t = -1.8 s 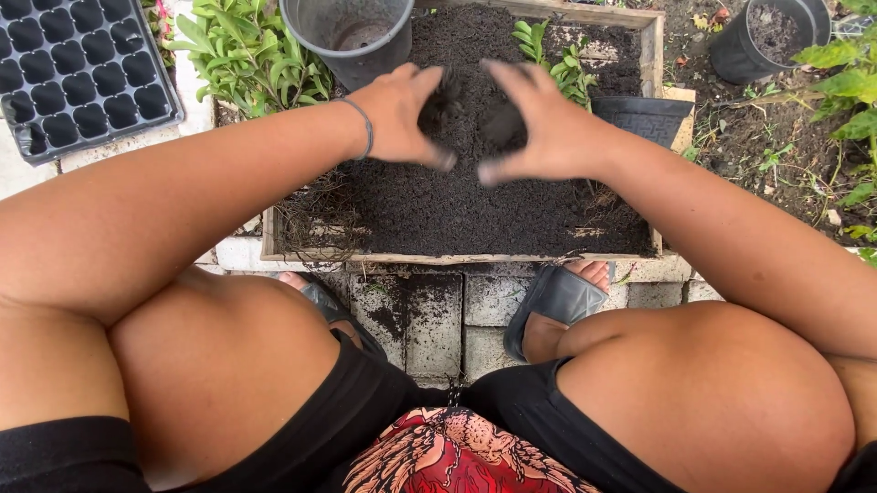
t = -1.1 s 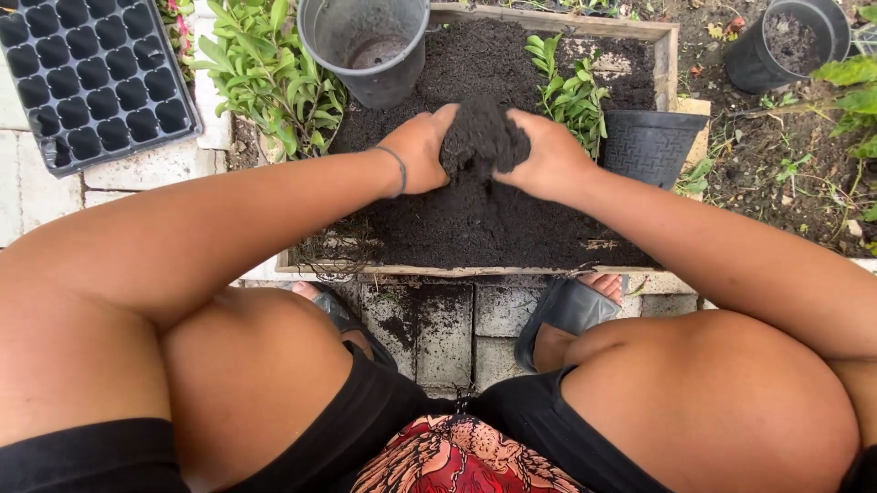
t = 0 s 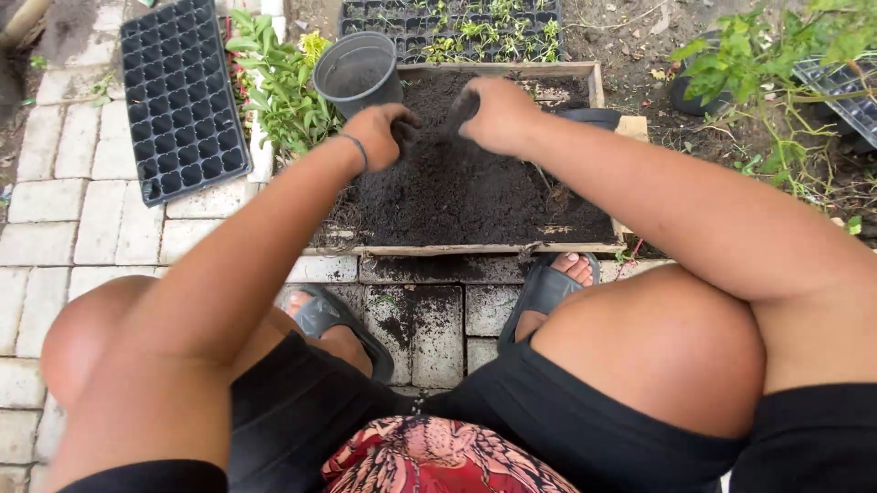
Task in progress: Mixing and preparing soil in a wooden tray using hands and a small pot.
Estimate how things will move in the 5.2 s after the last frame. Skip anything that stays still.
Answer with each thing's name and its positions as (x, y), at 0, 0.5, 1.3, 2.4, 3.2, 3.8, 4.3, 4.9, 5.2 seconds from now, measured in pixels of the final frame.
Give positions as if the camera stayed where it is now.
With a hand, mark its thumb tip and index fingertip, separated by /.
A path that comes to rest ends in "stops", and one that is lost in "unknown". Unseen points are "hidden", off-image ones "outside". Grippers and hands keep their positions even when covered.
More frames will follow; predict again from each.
dark potting soil: (445, 153) (456, 170) (442, 151) (445, 164) (441, 148) (436, 173) (443, 160) (423, 171) (430, 180)
left hand: (388, 150)/(421, 131) (410, 187)/(437, 160) (401, 155)/(414, 136) (428, 202)/(435, 135) (407, 130)/(421, 119) (425, 221)/(418, 147) (418, 181)/(429, 151) (396, 225)/(411, 134) (402, 235)/(422, 148)
right hand: (461, 129)/(453, 111) (464, 137)/(449, 121) (469, 127)/(458, 117) (413, 165)/(456, 140) (468, 128)/(470, 93) (423, 158)/(473, 155) (439, 173)/(467, 138) (439, 195)/(442, 118) (445, 243)/(452, 154)

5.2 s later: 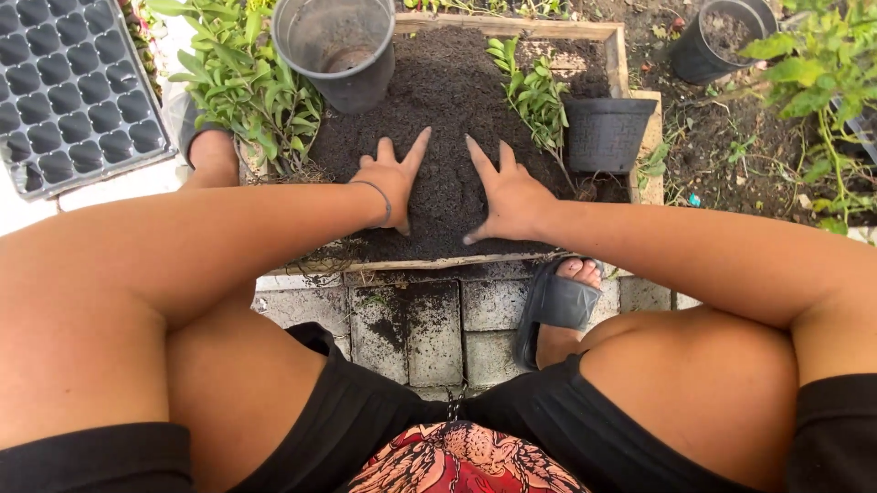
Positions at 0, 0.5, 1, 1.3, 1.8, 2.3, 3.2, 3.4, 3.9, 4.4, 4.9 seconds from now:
dark potting soil: (441, 171) (448, 168) (415, 176) (418, 171) (430, 162) (451, 151) (464, 145) (468, 145) (458, 179) (466, 167) (469, 136)
left hand: (409, 238)/(428, 129) (400, 201)/(423, 143) (375, 203)/(405, 140) (370, 209)/(394, 150) (397, 188)/(404, 118) (398, 208)/(422, 105) (454, 131)/(464, 117) (431, 113)/(456, 107) (450, 248)/(422, 144) (436, 196)/(433, 151) (429, 141)/(439, 117)
right hand: (463, 249)/(467, 138) (488, 208)/(463, 131) (418, 227)/(426, 161) (433, 217)/(430, 160) (464, 204)/(452, 162) (486, 189)/(460, 94) (476, 149)/(482, 120) (481, 132)/(485, 108) (466, 179)/(525, 172) (447, 172)/(479, 152) (482, 143)/(494, 108)

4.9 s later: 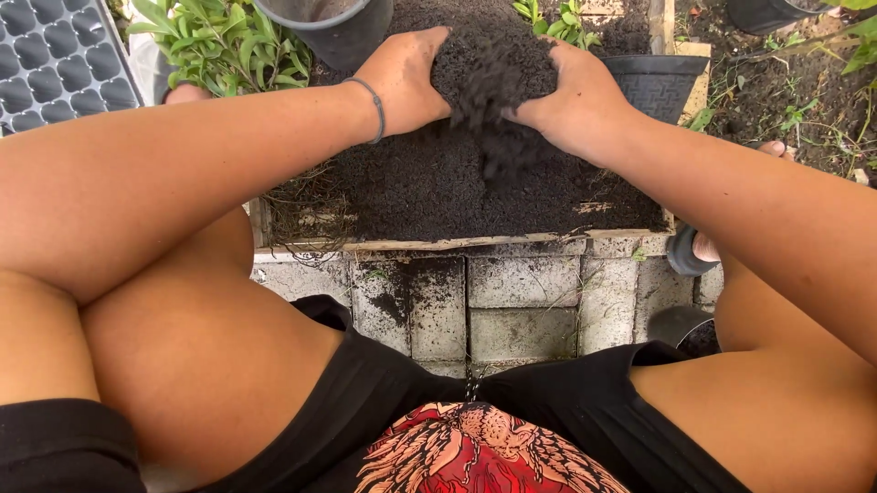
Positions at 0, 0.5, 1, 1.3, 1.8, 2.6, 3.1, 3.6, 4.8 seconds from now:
dark potting soil: (486, 96) (484, 105) (458, 122) (464, 104) (480, 111) (460, 133) (470, 97) (449, 127) (476, 78)
left hand: (441, 100)/(452, 71) (432, 81)/(463, 69) (442, 161)/(451, 41) (441, 117)/(453, 62) (449, 108)/(463, 100) (433, 189)/(453, 79) (431, 105)/(460, 59) (412, 122)/(423, 76) (437, 69)/(456, 48)
right hand: (501, 105)/(518, 62) (512, 81)/(505, 52) (453, 175)/(462, 54) (479, 128)/(474, 68) (505, 114)/(501, 72) (493, 175)/(466, 103) (496, 110)/(483, 49) (485, 160)/(487, 60) (471, 78)/(470, 22)

